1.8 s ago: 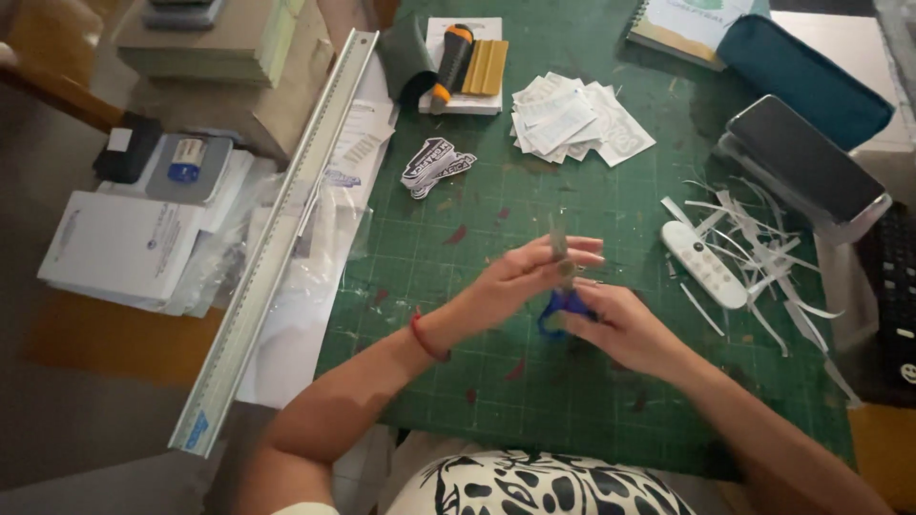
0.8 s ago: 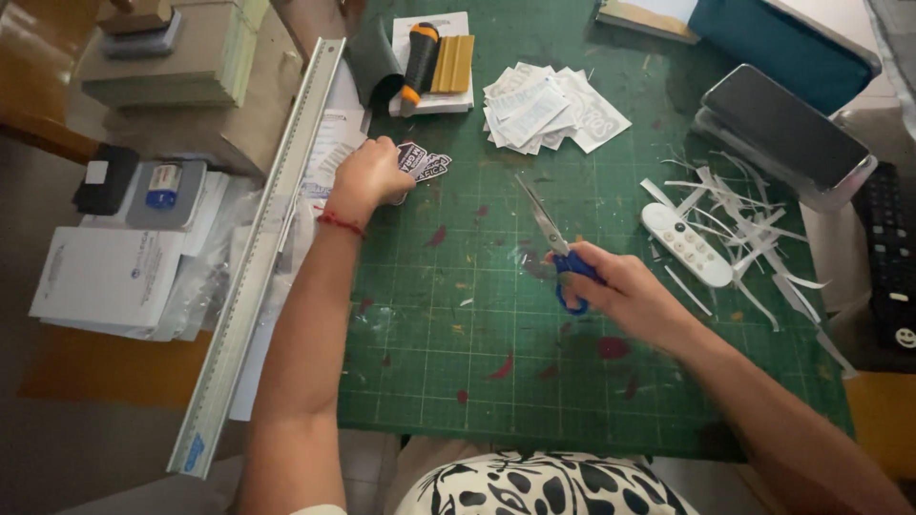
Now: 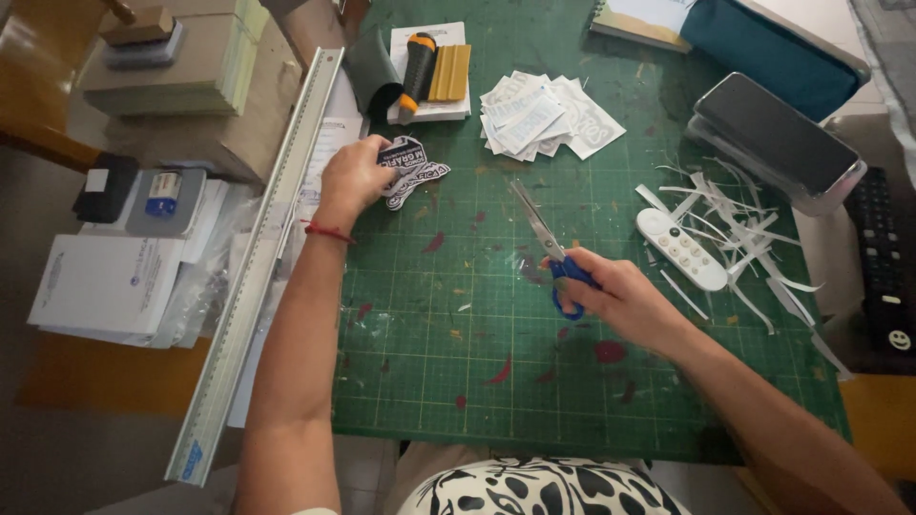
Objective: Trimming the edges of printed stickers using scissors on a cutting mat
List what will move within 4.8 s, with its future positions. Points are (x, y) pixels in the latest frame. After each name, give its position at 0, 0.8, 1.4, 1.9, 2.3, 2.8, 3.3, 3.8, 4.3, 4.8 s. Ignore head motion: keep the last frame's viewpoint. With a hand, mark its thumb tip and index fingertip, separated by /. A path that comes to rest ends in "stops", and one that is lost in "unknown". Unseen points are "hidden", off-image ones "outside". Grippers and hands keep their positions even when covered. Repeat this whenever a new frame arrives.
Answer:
blue-handled scissors: (555, 253) (570, 260) (588, 262) stops
white remote control: (680, 248) (680, 248) (675, 244) (668, 236) (731, 184) (728, 189) (751, 200) (746, 209) (740, 197) (746, 205)
stack of dark printed stickers: (402, 154) (405, 129) (492, 191) (486, 195) (488, 196) (482, 194) (489, 189) (482, 194) stops
left hand: (388, 171)/(388, 148) (382, 156)/(385, 137) (491, 205)/(490, 201) (490, 204)/(488, 200) (487, 207)/(488, 203) (482, 204)/(483, 200) (490, 206)/(498, 195) (488, 208)/(494, 198) (488, 205)/(494, 193) (484, 195)/(497, 190)
right hand: (565, 289)/(546, 276) (585, 281)/(577, 257) (667, 235)/(697, 214) (651, 251)/(682, 231) (697, 196)/(737, 164) (706, 185)/(704, 163) (741, 162)/(727, 168) (746, 162)/(730, 165) (727, 181)/(710, 163) (737, 165)/(716, 166)

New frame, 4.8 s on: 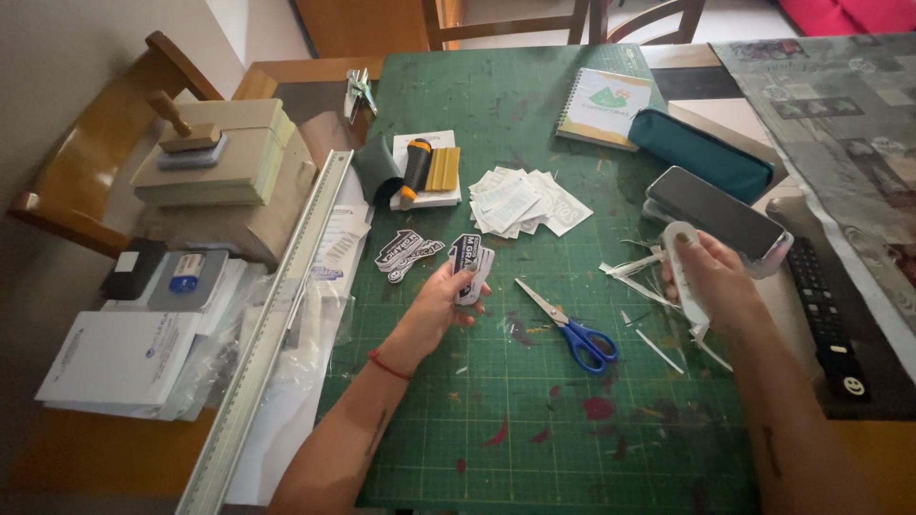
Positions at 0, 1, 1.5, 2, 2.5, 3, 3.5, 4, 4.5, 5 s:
blue-handled scissors: (567, 326) (567, 326) (567, 326) (567, 326) (567, 326) (567, 326) (567, 326) (566, 323) (578, 293) (571, 288)
white remote control: (687, 272) (693, 276) (693, 277) (689, 282) (761, 262) (861, 306) stops
stack of dark printed stickers: (469, 267) (472, 274) (472, 274) (474, 277) (492, 273) (476, 268) (466, 272) (461, 272) stops
left hand: (472, 270)/(482, 266) (477, 275)/(485, 271) (474, 274)/(482, 272) (471, 274)/(479, 272) (485, 279)/(473, 281) (483, 280)/(479, 271) (461, 293)/(455, 274) (455, 296)/(446, 268) (446, 283)/(446, 267) (443, 275)/(450, 273)
right hand: (679, 240)/(664, 242) (688, 248)/(671, 246) (688, 248)/(670, 247) (684, 253)/(667, 255) (737, 228)/(755, 231) (852, 281)/(872, 286) (597, 347)/(602, 327) (596, 341)/(591, 331) (600, 315)/(602, 288) (592, 322)/(590, 287)

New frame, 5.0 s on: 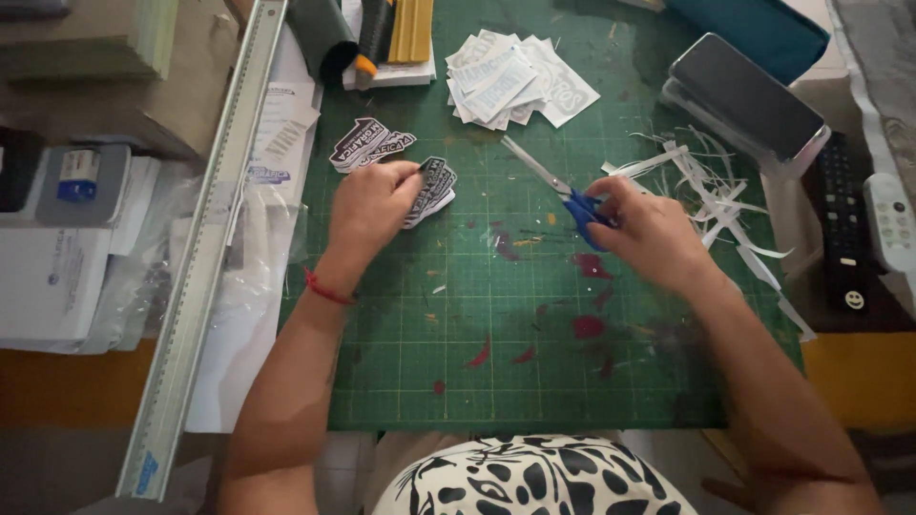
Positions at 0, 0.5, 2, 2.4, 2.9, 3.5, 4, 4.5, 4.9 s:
blue-handled scissors: (570, 196) (570, 191) (573, 211) (516, 254) (516, 251) stops
stack of dark printed stickers: (432, 193) (413, 201) stops
single navy logo sticker: (428, 183) (424, 182) (502, 186) (479, 172) (486, 180) (491, 183) (487, 180) stops
left hand: (416, 180)/(424, 177) (413, 180)/(421, 172) (497, 209)/(486, 235) (473, 192)/(464, 224) (485, 197)/(474, 229) (491, 203)/(481, 233) (488, 201)/(474, 228) (486, 198)/(473, 230) (485, 194)/(480, 229)
right hand: (591, 236)/(592, 195) (587, 240)/(579, 195) (527, 249)/(542, 218) (492, 300)/(488, 275) (496, 302)/(497, 278) (500, 300)/(490, 273) (500, 302)/(492, 275) (501, 299)/(498, 283) (501, 300)/(505, 285)

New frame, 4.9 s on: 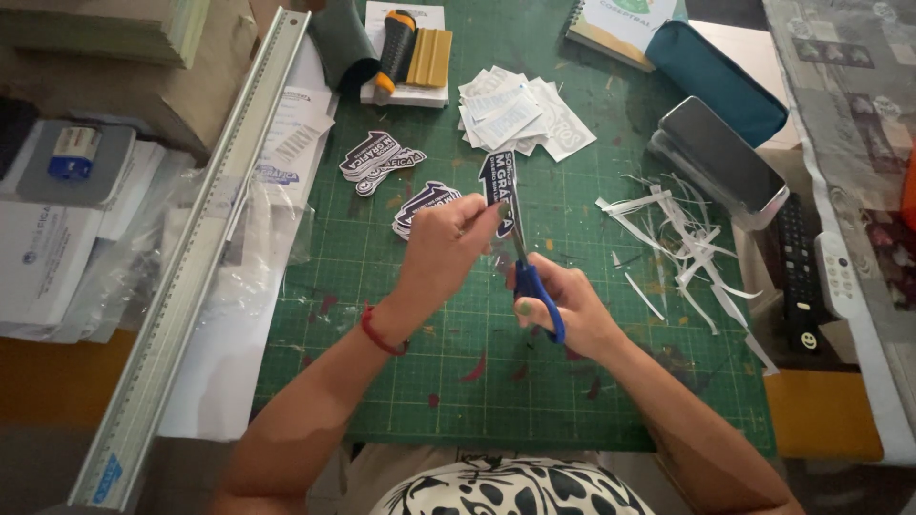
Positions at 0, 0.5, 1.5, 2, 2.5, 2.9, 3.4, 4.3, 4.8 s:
blue-handled scissors: (524, 260) (525, 260) (526, 258) (527, 257) (532, 258) (535, 268) (541, 266) (546, 264) (537, 264)
single navy logo sticker: (499, 193) (503, 197) (508, 203) (511, 206) (516, 209) (508, 217) (519, 223) (515, 225) (512, 231)
left hand: (501, 208)/(492, 240) (504, 215)/(493, 243) (512, 217)/(503, 251) (513, 221)/(500, 256) (516, 224)/(502, 259) (499, 212)/(500, 228) (509, 222)/(511, 234) (507, 224)/(505, 238) (506, 222)/(504, 244)
right hand: (509, 309)/(509, 296) (508, 301)/(506, 291) (509, 300)/(508, 289) (508, 297)/(508, 286) (511, 294)/(512, 283) (518, 306)/(520, 292) (526, 299)/(511, 277) (530, 305)/(534, 297) (516, 311)/(521, 298)

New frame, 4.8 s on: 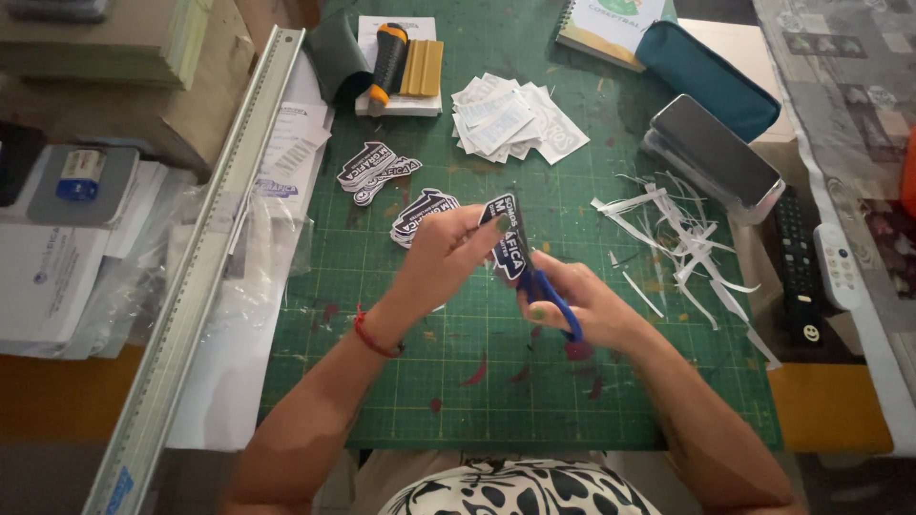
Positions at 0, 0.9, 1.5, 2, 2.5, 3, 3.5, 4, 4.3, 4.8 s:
left hand: (499, 227)/(498, 248) (514, 233)/(505, 268) (508, 232)/(501, 262) (503, 233)/(496, 259) (495, 219)/(484, 245) (498, 221)/(488, 247) (501, 226)/(496, 251) (503, 225)/(500, 248) (504, 227)/(500, 251) (507, 232)/(498, 258)
right hand: (511, 314)/(517, 302) (525, 301)/(516, 291) (525, 308)/(529, 301) (524, 306)/(530, 298) (514, 307)/(520, 298) (511, 308)/(512, 295) (506, 304)/(510, 293) (506, 300)/(510, 293) stops

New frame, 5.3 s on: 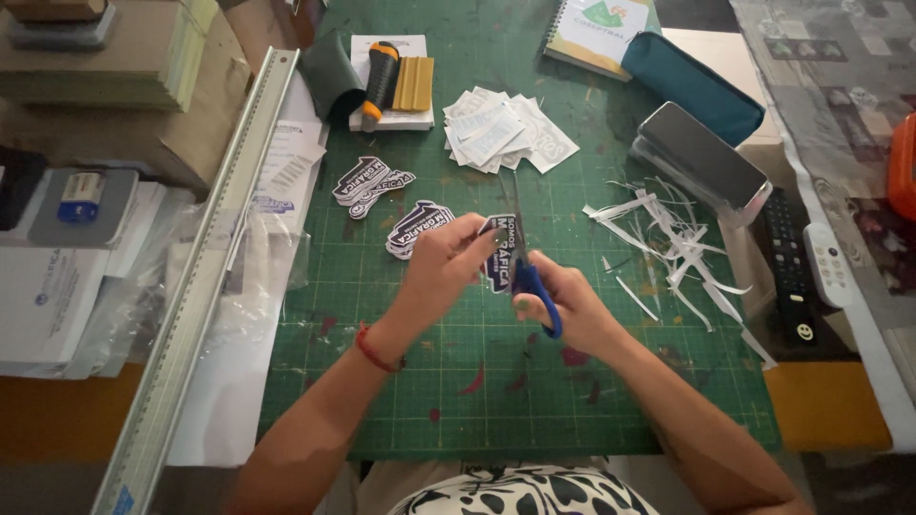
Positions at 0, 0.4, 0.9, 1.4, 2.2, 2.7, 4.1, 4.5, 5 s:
single navy logo sticker: (499, 252) (486, 240) (490, 248) (483, 247) (480, 236) (479, 236) (477, 247) (491, 218) (478, 229)
left hand: (494, 235)/(500, 246) (486, 229)/(497, 228) (495, 235)/(500, 237) (483, 236)/(495, 232) (477, 229)/(482, 234) (480, 232)/(485, 233) (481, 241)/(483, 241) (489, 234)/(498, 225) (492, 244)/(495, 266)

